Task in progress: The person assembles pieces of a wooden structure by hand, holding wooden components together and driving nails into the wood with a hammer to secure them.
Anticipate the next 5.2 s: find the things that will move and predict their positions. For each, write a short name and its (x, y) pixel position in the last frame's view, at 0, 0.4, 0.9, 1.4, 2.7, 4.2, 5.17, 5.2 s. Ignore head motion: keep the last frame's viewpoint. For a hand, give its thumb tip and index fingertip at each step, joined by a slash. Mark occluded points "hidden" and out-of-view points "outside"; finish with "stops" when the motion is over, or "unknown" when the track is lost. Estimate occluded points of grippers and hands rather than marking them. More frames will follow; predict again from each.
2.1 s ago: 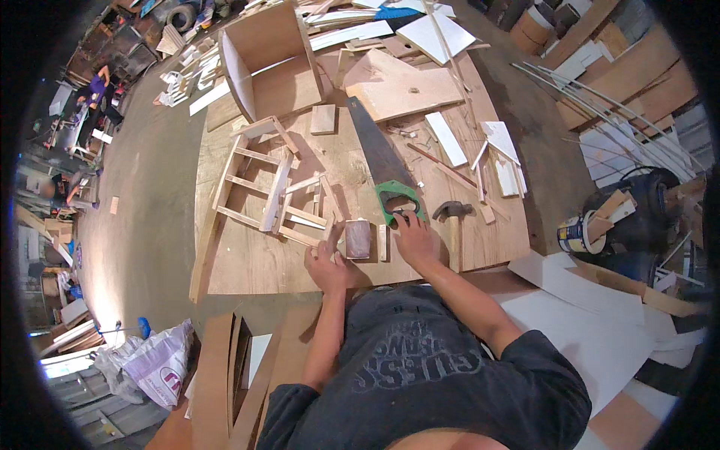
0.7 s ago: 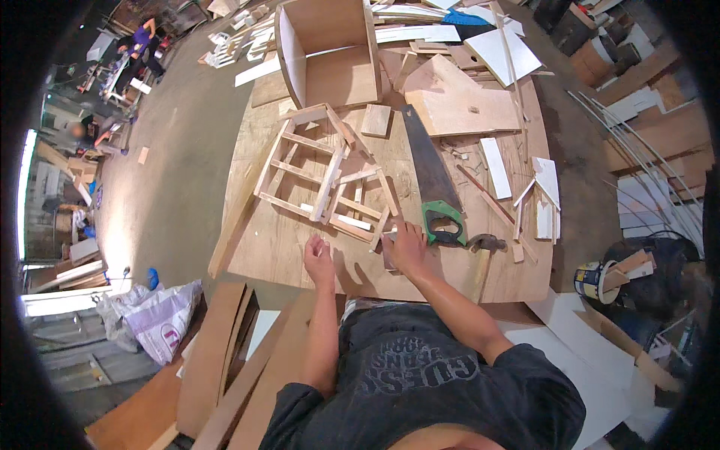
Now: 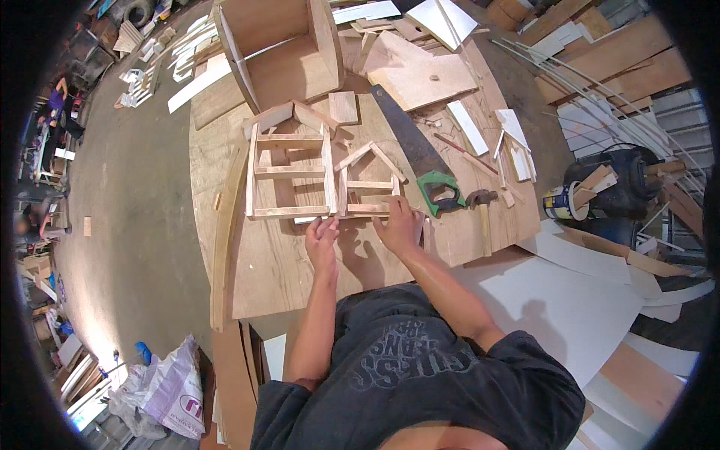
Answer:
long white-faced wood strip: (335, 218) (339, 216) (334, 217) (333, 218) (451, 206) (433, 207) stops
left hand: (331, 225)/(319, 217) (335, 232)/(324, 214) (320, 245)/(315, 221) (328, 251)/(322, 231) (426, 216)/(422, 204) (506, 206)/(504, 191) (505, 202)/(501, 186) (505, 200)/(502, 183)
right hand: (376, 220)/(385, 200) (388, 214)/(389, 199) (378, 226)/(377, 212) (372, 231)/(376, 216) (488, 205)/(489, 196) (532, 184)/(533, 175) (538, 174)/(535, 169) (538, 174)/(535, 169)

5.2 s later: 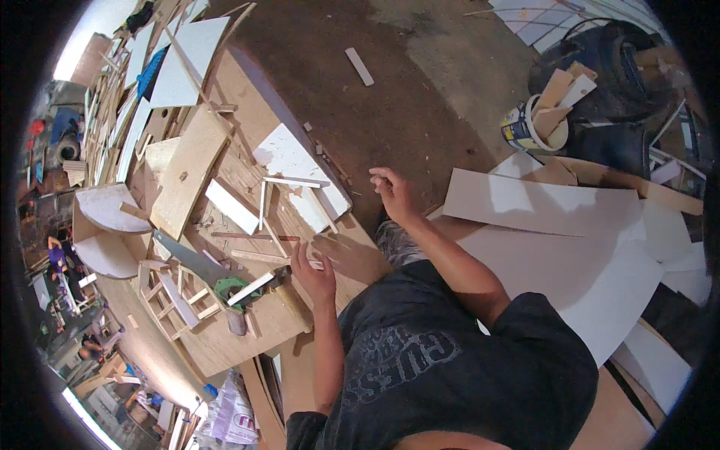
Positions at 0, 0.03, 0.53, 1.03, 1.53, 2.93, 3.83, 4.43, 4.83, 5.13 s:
hand saw with green handle: (202, 267) (202, 267) (202, 267) (202, 267) (202, 267) (202, 267) (202, 267) (193, 242) (201, 200) (205, 206)
open house-shaped frame of thin strips: (292, 202) (292, 202) (284, 202) (282, 201) (279, 196) (266, 192) stops
left hand: (323, 257)/(305, 245) (323, 255)/(304, 242) (322, 244)/(304, 233) (308, 249)/(290, 241) (293, 244)/(276, 238) (294, 297)/(276, 287) (243, 286)/(228, 281) (226, 283)/(217, 275) (226, 234)/(223, 232) (237, 242)/(232, 238)
right hand: (376, 182)/(371, 174) (378, 181)/(373, 173) (338, 230)/(331, 208) (336, 228)/(333, 203) (325, 209)/(323, 195) (310, 269)/(304, 252) (273, 291)/(266, 270) (253, 271)/(255, 261) (254, 226)/(259, 216) (259, 223)/(260, 214)

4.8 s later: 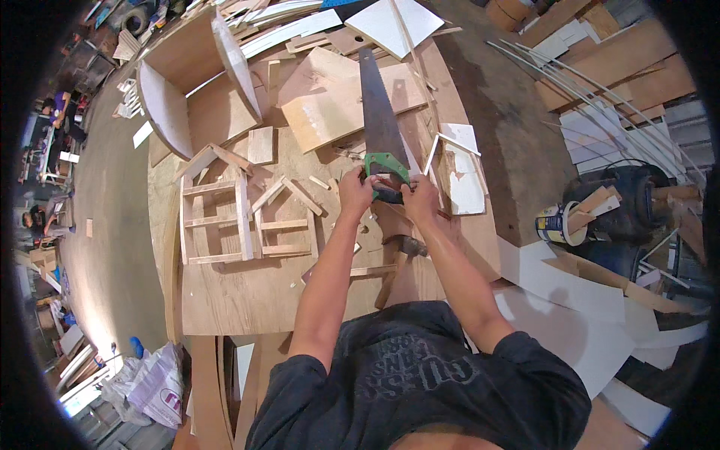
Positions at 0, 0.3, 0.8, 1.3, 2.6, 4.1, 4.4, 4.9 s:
short white-faced wood strip: hidden hidden (346, 197) (422, 227) (454, 203) (466, 204) (471, 204) (448, 218)
open house-shaped frame of thin strips: (453, 163) (453, 163) (453, 163) (453, 163) (450, 164) (469, 161) (474, 160) (441, 167)
left hand: (373, 177)/(366, 174) (373, 191)/(364, 186) (350, 214)/(338, 204) (406, 236)/(409, 228) (429, 206)/(416, 205) (444, 207)/(434, 202) (445, 208)/(436, 203) (417, 228)/(406, 221)
right hand: (402, 187)/(411, 181) (405, 187)/(412, 180) (402, 212)/(409, 197) (436, 236)/(437, 216) (473, 199)/(472, 188) (489, 202)/(488, 192) (494, 203)/(492, 192) (476, 212)/(473, 198)

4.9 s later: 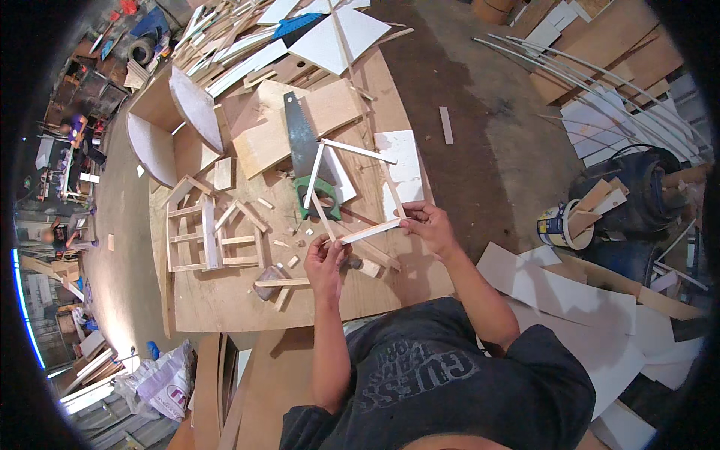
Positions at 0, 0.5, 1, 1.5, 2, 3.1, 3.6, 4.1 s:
short white-faced wood strip: (370, 231) (287, 253) (242, 272) (231, 265) (231, 267) (226, 278) stops
open house-shaped frame of thin strips: (351, 180) (264, 202) (219, 220) (212, 211) (213, 212) (204, 221) stops
left hand: (335, 241)/(329, 235) (255, 264)/(251, 253) (216, 278)/(215, 268) (203, 274)/(203, 262) (203, 275)/(203, 263) (200, 281)/(198, 270) (196, 284)/(192, 271) (195, 280)/(192, 267)
right hand: (401, 223)/(401, 208) (316, 247)/(322, 227) (263, 268)/(271, 241) (255, 262)/(265, 235) (257, 264)/(267, 237) (253, 282)/(256, 259) (251, 286)/(252, 261) (250, 290)/(252, 265)

